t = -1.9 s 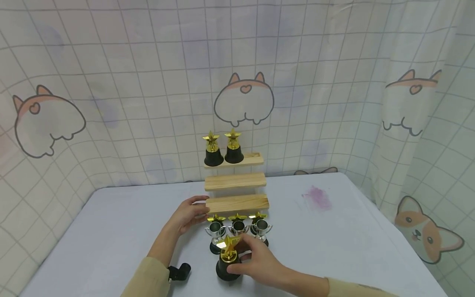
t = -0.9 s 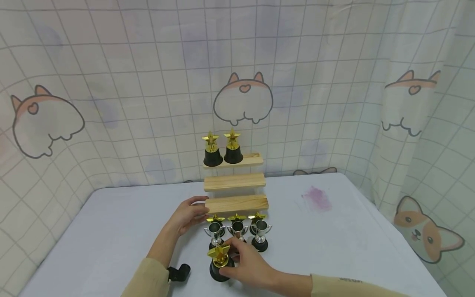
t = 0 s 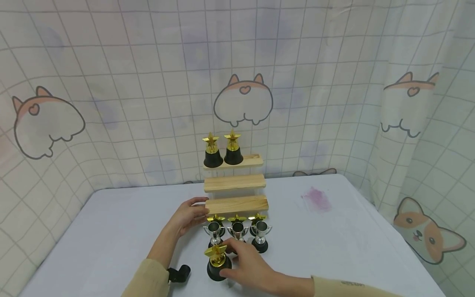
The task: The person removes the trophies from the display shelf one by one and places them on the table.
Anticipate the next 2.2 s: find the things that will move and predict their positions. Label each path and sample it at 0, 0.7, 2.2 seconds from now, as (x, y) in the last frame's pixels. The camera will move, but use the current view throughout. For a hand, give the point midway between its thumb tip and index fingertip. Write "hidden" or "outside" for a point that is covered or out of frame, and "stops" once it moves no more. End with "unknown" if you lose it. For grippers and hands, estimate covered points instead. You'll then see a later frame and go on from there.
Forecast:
right hand: (219, 255) (229, 238) (242, 157)

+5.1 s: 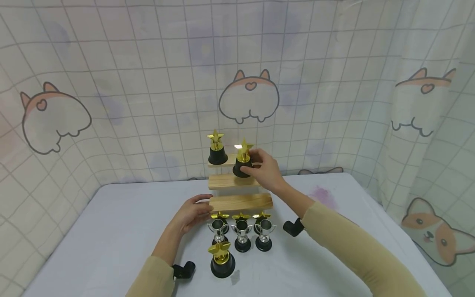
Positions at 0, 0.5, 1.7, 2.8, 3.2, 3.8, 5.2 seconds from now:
gold star trophy with black base: (243, 159) (245, 173) (253, 198) (251, 225) (250, 236) (248, 251) (246, 257)
right hand: (243, 160) (245, 173) (252, 198) (251, 224) (250, 235) (247, 246) (245, 252)

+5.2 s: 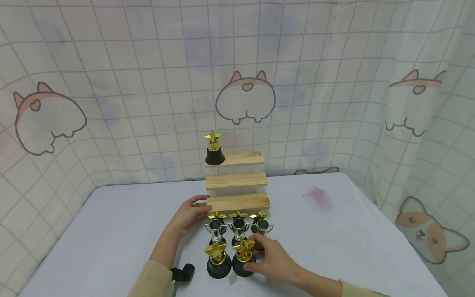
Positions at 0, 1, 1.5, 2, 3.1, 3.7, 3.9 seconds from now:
right hand: (243, 251) (249, 250) (258, 238) (251, 205) (239, 167) (227, 156) (224, 153)

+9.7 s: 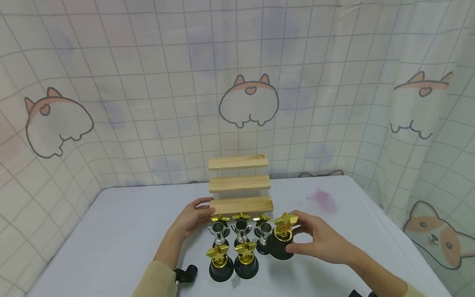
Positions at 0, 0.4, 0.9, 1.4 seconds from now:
gold star trophy with black base: (283, 236) (279, 252) (279, 258) (275, 258)
right hand: (280, 230) (276, 245) (276, 251) (273, 253)

